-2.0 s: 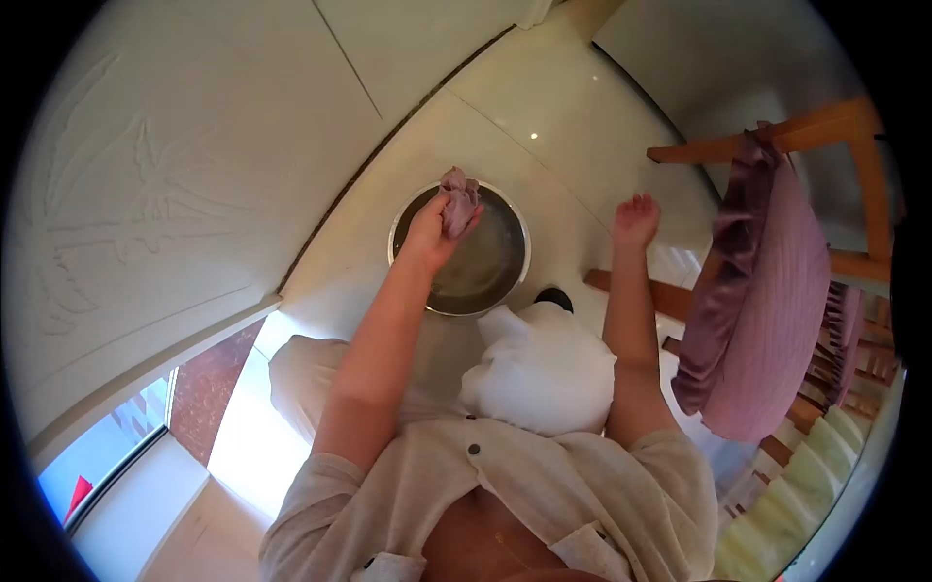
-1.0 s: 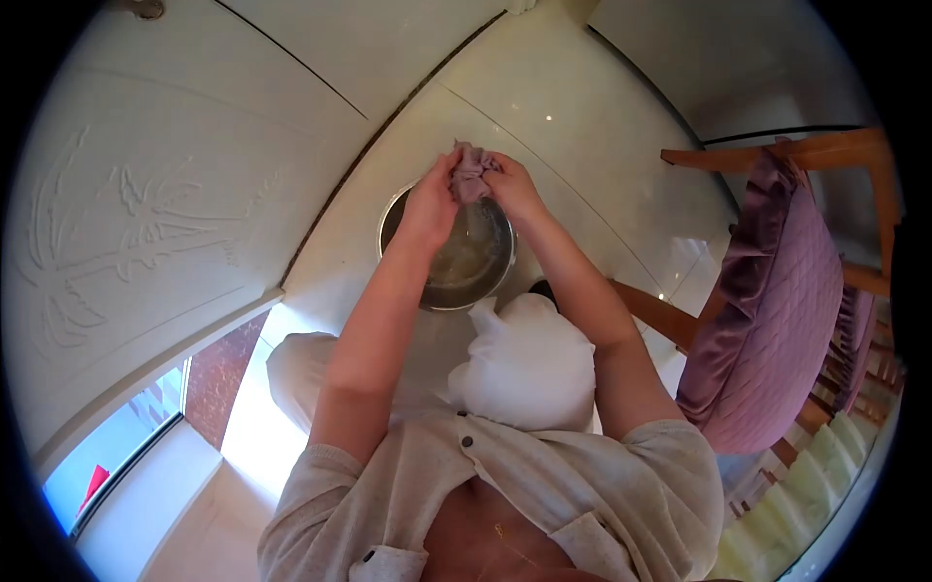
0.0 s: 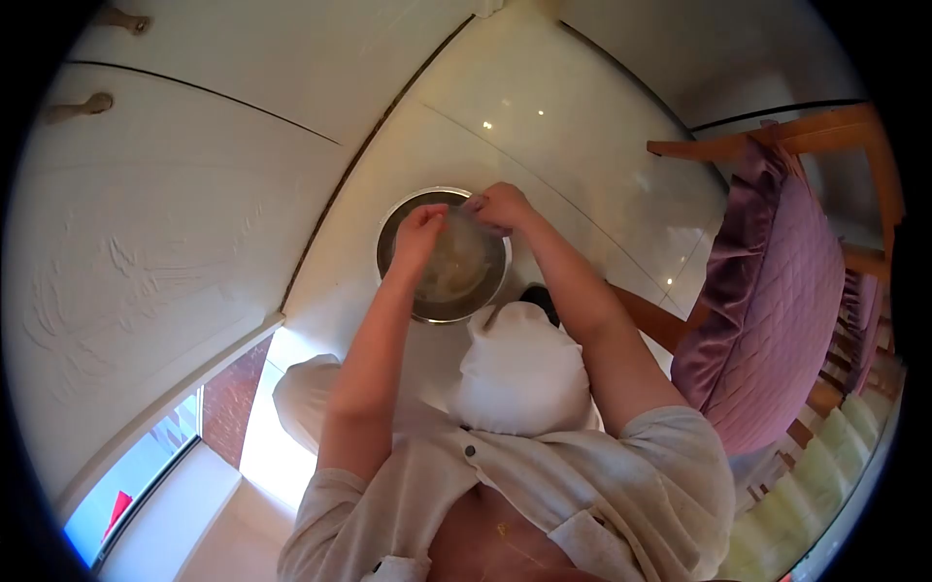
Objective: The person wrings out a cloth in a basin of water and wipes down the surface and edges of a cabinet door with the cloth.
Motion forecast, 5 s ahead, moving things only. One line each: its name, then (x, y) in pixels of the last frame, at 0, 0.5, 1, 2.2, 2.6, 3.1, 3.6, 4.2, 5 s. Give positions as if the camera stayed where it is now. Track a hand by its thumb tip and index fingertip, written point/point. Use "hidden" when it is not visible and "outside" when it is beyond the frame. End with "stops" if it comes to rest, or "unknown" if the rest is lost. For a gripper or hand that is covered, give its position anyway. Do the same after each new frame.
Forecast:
pink cloth: (478, 207) (576, 142) (624, 130) (573, 6) outside outside outside hidden hidden
round metal basin: (444, 255) (539, 189) (567, 121) (606, 44) stops
left hand: (439, 217)/(445, 210) (463, 203)/(470, 195) (522, 152)/(528, 147) (548, 9)/(535, 3) outside outside outside outside unknown
right hand: (482, 217)/(484, 217) (577, 146)/(578, 149) (620, 124)/(620, 128) outside outside outside outside unknown

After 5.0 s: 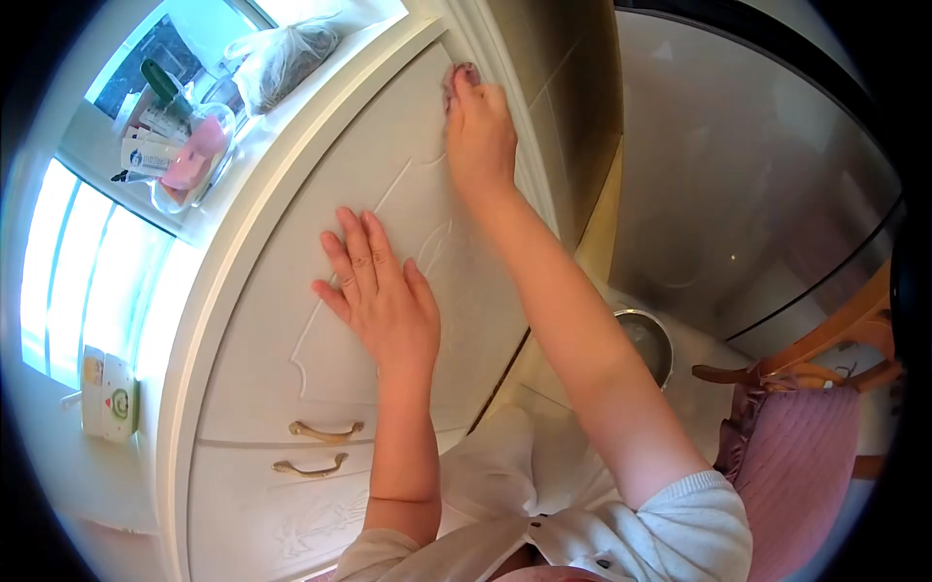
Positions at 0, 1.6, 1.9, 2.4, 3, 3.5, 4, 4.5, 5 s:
pink cloth: (460, 81) (414, 115) (400, 141) (389, 176) (374, 215) (392, 290) (444, 256) (493, 218) (503, 202)
right hand: (447, 105)/(448, 91) (423, 125)/(412, 117) (410, 152)/(404, 146) (391, 183)/(398, 178) (367, 238)/(377, 232) (393, 303)/(387, 296) (442, 270)/(439, 260) (491, 230)/(487, 208) (498, 215)/(496, 195)

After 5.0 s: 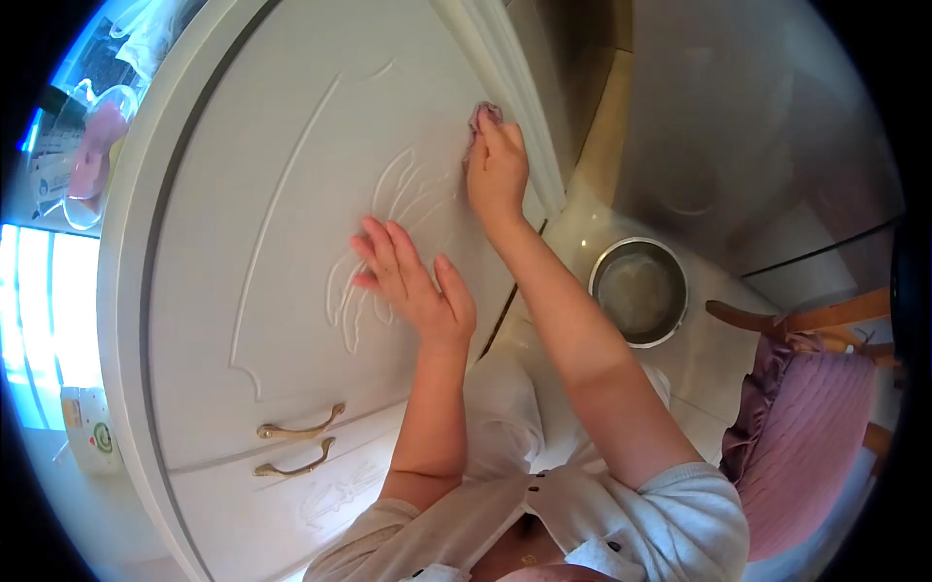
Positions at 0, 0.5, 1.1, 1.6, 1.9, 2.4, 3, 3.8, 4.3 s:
pink cloth: (484, 118) (485, 82) (424, 112) outside (474, 125) (429, 137) (315, 222) (268, 238) (260, 289)
right hand: (479, 134)/(473, 109) (476, 104)/(473, 80) (439, 138)/(426, 104) (401, 4)/outside (466, 141)/(460, 119) (425, 165)/(418, 145) (322, 238)/(313, 227) (308, 237)/(267, 240) (282, 321)/(246, 319)

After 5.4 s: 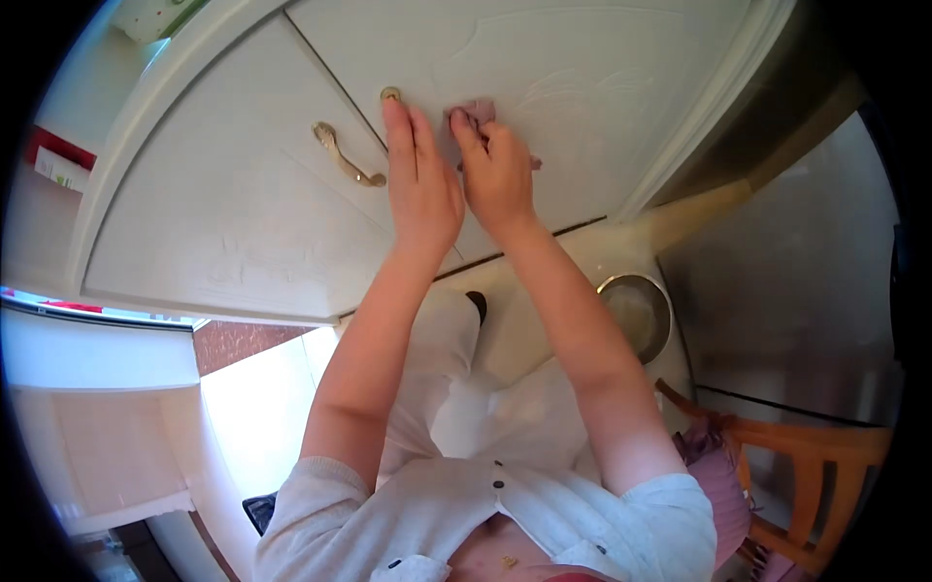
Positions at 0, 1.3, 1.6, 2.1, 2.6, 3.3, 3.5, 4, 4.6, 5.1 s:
pink cloth: (473, 118) (524, 92) (542, 102) (580, 71) (574, 68) (605, 82) (675, 67) (732, 21) (722, 35) (728, 34)
left hand: (432, 143)/(417, 93) (447, 155)/(425, 110) (456, 148)/(430, 108) (456, 157)/(437, 113) (482, 162)/(473, 127) (521, 154)/(526, 110) (522, 155)/(528, 109) (565, 110)/(573, 61) stops
right hand: (458, 136)/(454, 117) (512, 106)/(517, 99) (545, 99)/(532, 111) (583, 83)/(577, 85) (583, 76)/(576, 94) (593, 99)/(597, 82) (658, 80)/(676, 59) (720, 33)/(732, 13) (710, 44)/(725, 26) (717, 34)/(741, 20)

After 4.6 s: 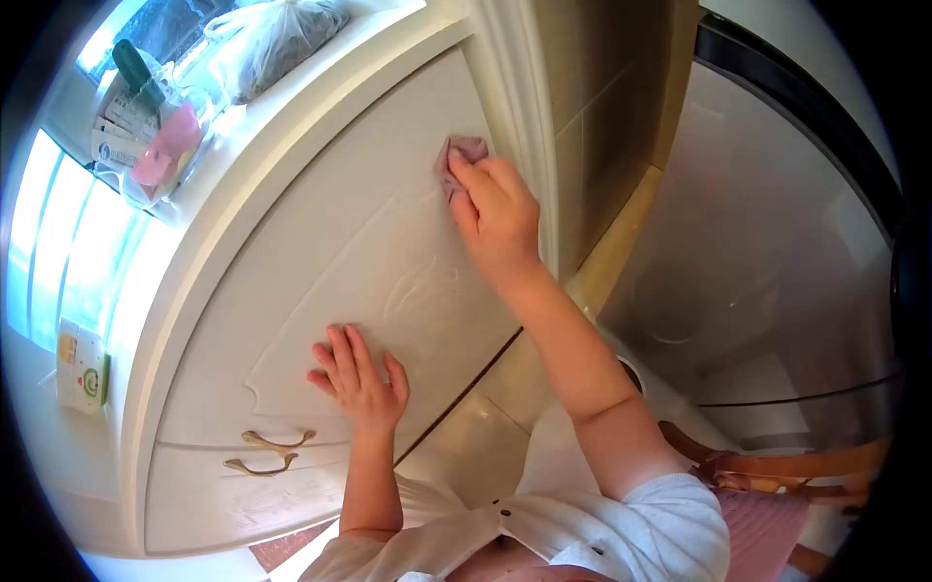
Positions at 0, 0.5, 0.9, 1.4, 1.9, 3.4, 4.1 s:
right hand: (455, 183)/(451, 149) (453, 163)/(461, 121) (455, 159)/(450, 106) (460, 164)/(452, 113) (460, 165)/(453, 112) (460, 167)/(449, 112) (465, 156)/(469, 105)

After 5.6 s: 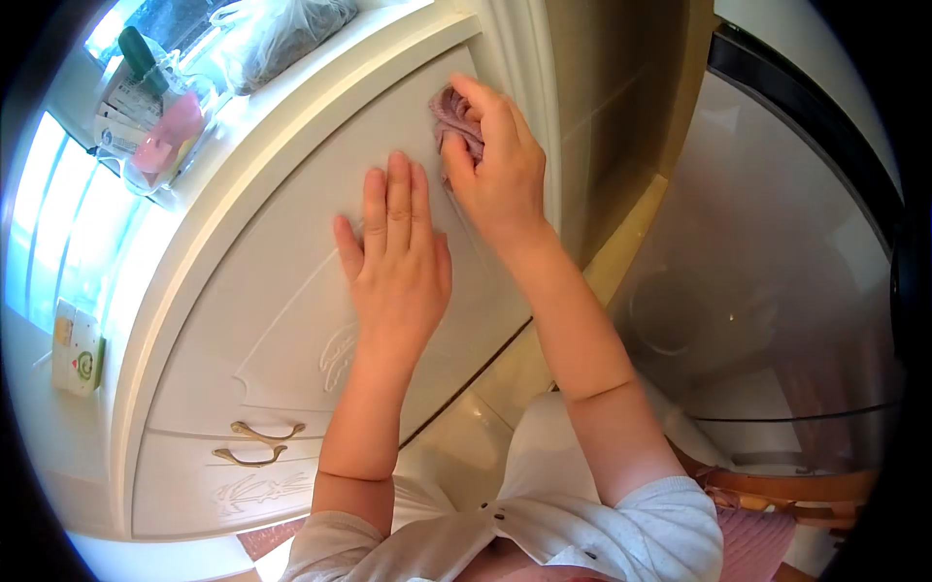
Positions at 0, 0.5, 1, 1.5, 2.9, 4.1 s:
pink cloth: (456, 121) (437, 121) (438, 119) (435, 123) (456, 140) (465, 140)
right hand: (456, 130)/(455, 82) (434, 135)/(427, 72) (431, 134)/(430, 67) (427, 139)/(431, 74) (432, 56)/(430, 70) (433, 58)/(434, 68)

